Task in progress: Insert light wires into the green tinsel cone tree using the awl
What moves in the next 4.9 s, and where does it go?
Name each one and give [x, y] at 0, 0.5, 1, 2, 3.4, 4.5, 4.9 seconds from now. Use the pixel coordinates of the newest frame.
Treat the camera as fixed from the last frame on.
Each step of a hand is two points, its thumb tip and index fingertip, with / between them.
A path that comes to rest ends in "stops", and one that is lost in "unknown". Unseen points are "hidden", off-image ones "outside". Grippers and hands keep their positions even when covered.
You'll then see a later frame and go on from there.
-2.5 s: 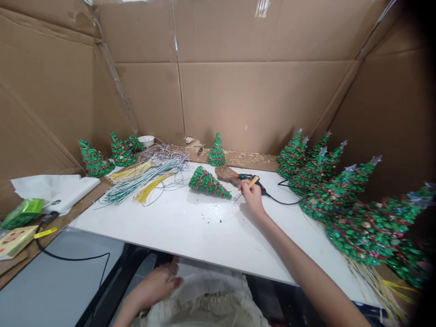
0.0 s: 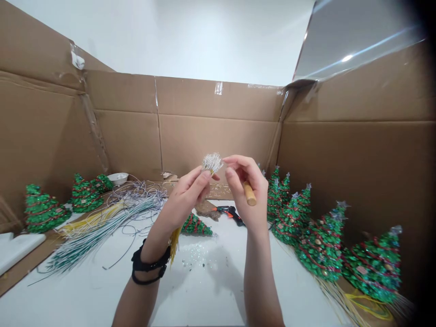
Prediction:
wooden-handled awl: [248, 192] [245, 194] [238, 195] [384, 218] [236, 195] [294, 181] [375, 221]
thick bundle of yellow light wires: [191, 201] [191, 213] [190, 214] [179, 206] [190, 215] [188, 213] [181, 210]
small bunch of yellow and white wires: hidden hidden hidden [329, 191] [230, 182] [253, 181] [317, 190]
left hand: [211, 172]/[216, 183] [211, 172]/[215, 196] [208, 169]/[212, 193] [200, 168]/[202, 183] [207, 167]/[209, 188] [220, 180]/[215, 194] [202, 168]/[205, 182]
right hand: [227, 169]/[223, 163] [221, 175]/[223, 177] [215, 175]/[219, 174] [383, 180]/[382, 188] [215, 173]/[213, 166] [272, 160]/[268, 166] [373, 175]/[365, 183]

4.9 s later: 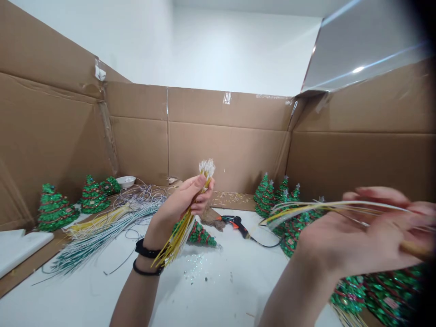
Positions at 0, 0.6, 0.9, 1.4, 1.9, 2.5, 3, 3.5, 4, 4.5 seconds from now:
wooden-handled awl: [405, 246] [245, 201] [244, 210] [253, 189] [307, 189] [292, 187] [367, 234] [248, 203] [243, 192] [398, 226]
thick bundle of yellow light wires: [187, 218] [194, 224] [191, 225] [196, 228] [209, 224] [214, 225] [184, 222] [178, 227] [191, 224] [184, 222]
small bunch of yellow and white wires: [334, 205] [239, 189] [239, 195] [236, 218] [267, 202] [258, 198] [299, 217] [240, 197] [232, 214] [320, 199]
left hand: [209, 176]/[211, 190] [214, 175]/[219, 196] [214, 176]/[220, 196] [220, 178]/[222, 195] [233, 189]/[229, 205] [235, 192]/[233, 208] [215, 180]/[216, 195] [216, 177]/[216, 196] [217, 177]/[216, 195] [220, 190]/[218, 205]
right hand: [400, 193]/[391, 201] [222, 181]/[214, 168] [227, 183]/[215, 174] [220, 183]/[219, 184] [275, 173]/[270, 173] [278, 168]/[261, 186] [322, 189]/[302, 198] [222, 185]/[216, 177] [215, 185]/[218, 187] [383, 188]/[377, 202]

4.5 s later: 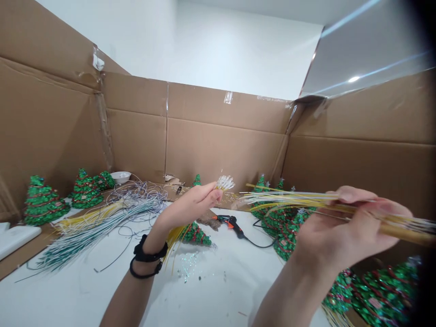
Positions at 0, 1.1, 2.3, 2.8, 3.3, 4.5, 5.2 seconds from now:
wooden-handled awl: [395, 231] [238, 203] hidden hidden [238, 184] [233, 201] [256, 187]
thick bundle of yellow light wires: [187, 221] [191, 220] [169, 205] [107, 241] stops
small bunch of yellow and white wires: [320, 202] [235, 192] hidden hidden [236, 221] [231, 267] [231, 267]
single yellow light wire: hidden hidden hidden hidden hidden [196, 174] [225, 185]
left hand: [220, 189]/[217, 204] [218, 176]/[217, 190] [193, 196]/[187, 203] [180, 180]/[180, 177] [217, 179]/[218, 178] [197, 166]/[196, 152] [229, 188]/[224, 161]
right hand: [383, 193]/[376, 206] [225, 184]/[219, 169] unknown

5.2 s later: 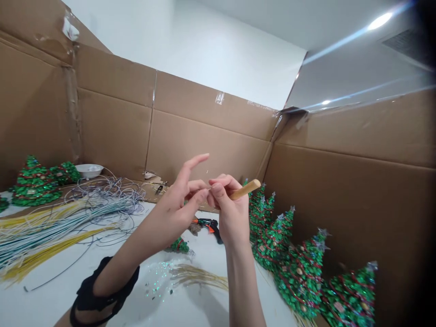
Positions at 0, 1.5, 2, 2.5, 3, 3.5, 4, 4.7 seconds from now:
wooden-handled awl: [242, 191] [288, 199] [293, 198] [236, 191] [197, 192] [192, 199] [182, 235] [182, 237]
green tinsel cone tree: [177, 244] [177, 244] [177, 244] [177, 244] [177, 244] [177, 244] [177, 244] [145, 246]
single yellow light wire: [208, 186] [222, 188] [235, 186] [195, 182] hidden hidden hidden hidden
left hand: [212, 191]/[209, 159] [190, 191]/[189, 201] [188, 188]/[185, 196] [185, 186]/[182, 191] [189, 191]/[188, 197] [191, 186]/[184, 195] [168, 217]/[163, 230] [149, 227]/[155, 226]
right hand: [214, 181]/[211, 188] [266, 172]/[269, 158] [278, 173]/[278, 161] [237, 179]/[250, 151] [200, 194]/[195, 196] [197, 191]/[193, 195] [182, 226]/[177, 230] [181, 236]/[178, 235]

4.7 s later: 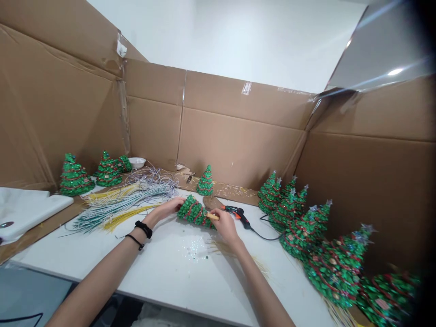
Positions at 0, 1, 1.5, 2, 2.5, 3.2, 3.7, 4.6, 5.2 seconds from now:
wooden-handled awl: [213, 217] [212, 216] [207, 219] [211, 214] [211, 216] [214, 213] [210, 218] [215, 216] [233, 210]
green tinsel cone tree: [194, 212] [198, 212] [197, 213] [198, 214] [198, 214] [198, 215] [197, 216] [199, 217] [201, 219]
left hand: [187, 206]/[191, 206] [194, 209]/[195, 213] [197, 210]/[201, 207] [198, 212]/[202, 208] [200, 210]/[203, 209] [202, 211]/[204, 210] [201, 210]/[202, 210] [201, 210]/[204, 210] [200, 217]/[204, 213]
right hand: [213, 216]/[210, 215] [214, 217]/[211, 216] [212, 215]/[211, 217] [218, 219]/[212, 213] [216, 217]/[212, 216] [217, 215]/[213, 215] [212, 213]/[211, 215] [217, 214]/[214, 214] [224, 201]/[224, 213]

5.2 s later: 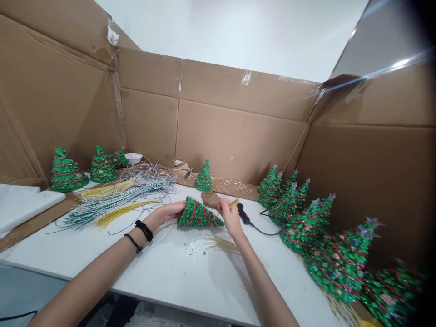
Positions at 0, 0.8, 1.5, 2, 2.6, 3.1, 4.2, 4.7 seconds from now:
wooden-handled awl: [230, 205] [225, 213] [224, 213] [218, 218] [224, 209] [221, 220] [221, 214] [249, 220]
left hand: [197, 213]/[200, 209] [185, 203]/[185, 209] [196, 204]/[197, 205] [195, 202]/[196, 204] [195, 200]/[196, 203] [197, 200]/[199, 203] [195, 203]/[199, 205] [197, 199]/[200, 203]
right hand: [222, 196]/[221, 209] [214, 202]/[214, 219] [213, 203]/[214, 220] [211, 204]/[212, 224] [214, 200]/[215, 217] [214, 211]/[219, 218] [214, 209]/[221, 210] [242, 206]/[238, 205]

